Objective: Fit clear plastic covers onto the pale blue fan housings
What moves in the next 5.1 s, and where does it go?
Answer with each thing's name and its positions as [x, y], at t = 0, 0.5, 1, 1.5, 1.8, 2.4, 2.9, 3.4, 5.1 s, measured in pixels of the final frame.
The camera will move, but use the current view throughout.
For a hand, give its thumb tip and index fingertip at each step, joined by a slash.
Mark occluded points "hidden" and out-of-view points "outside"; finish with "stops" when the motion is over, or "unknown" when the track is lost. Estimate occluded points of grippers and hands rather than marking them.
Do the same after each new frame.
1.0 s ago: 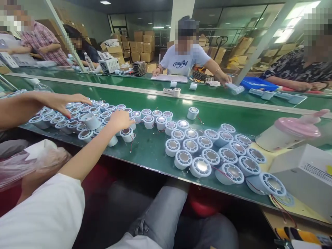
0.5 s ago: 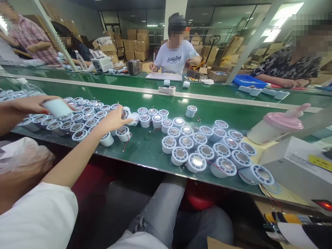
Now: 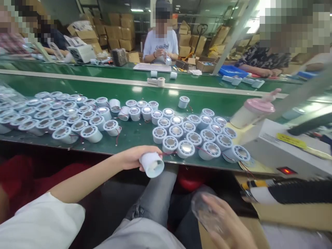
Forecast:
pale blue fan housing: [152, 165] [180, 185] [192, 191] [196, 192] [197, 197] [198, 202] [197, 202] [196, 205] [185, 99]
clear plastic cover: [206, 212] [207, 198] [199, 197] [201, 195] [202, 201] [204, 206] [202, 206] [202, 208] [186, 101]
left hand: [158, 149]/[160, 156] [192, 173]/[190, 183] [193, 212]/[201, 186] [194, 206]/[203, 182] [193, 212]/[206, 183] [188, 218]/[208, 188] [185, 216]/[208, 189] [187, 219]/[208, 194] [192, 96]/[191, 96]
right hand: [212, 219]/[204, 195] [205, 202]/[197, 182] [206, 196]/[204, 205] [204, 212]/[203, 194] [203, 218]/[207, 190] [213, 218]/[211, 198] [217, 200]/[206, 197] [209, 194]/[191, 208] outside

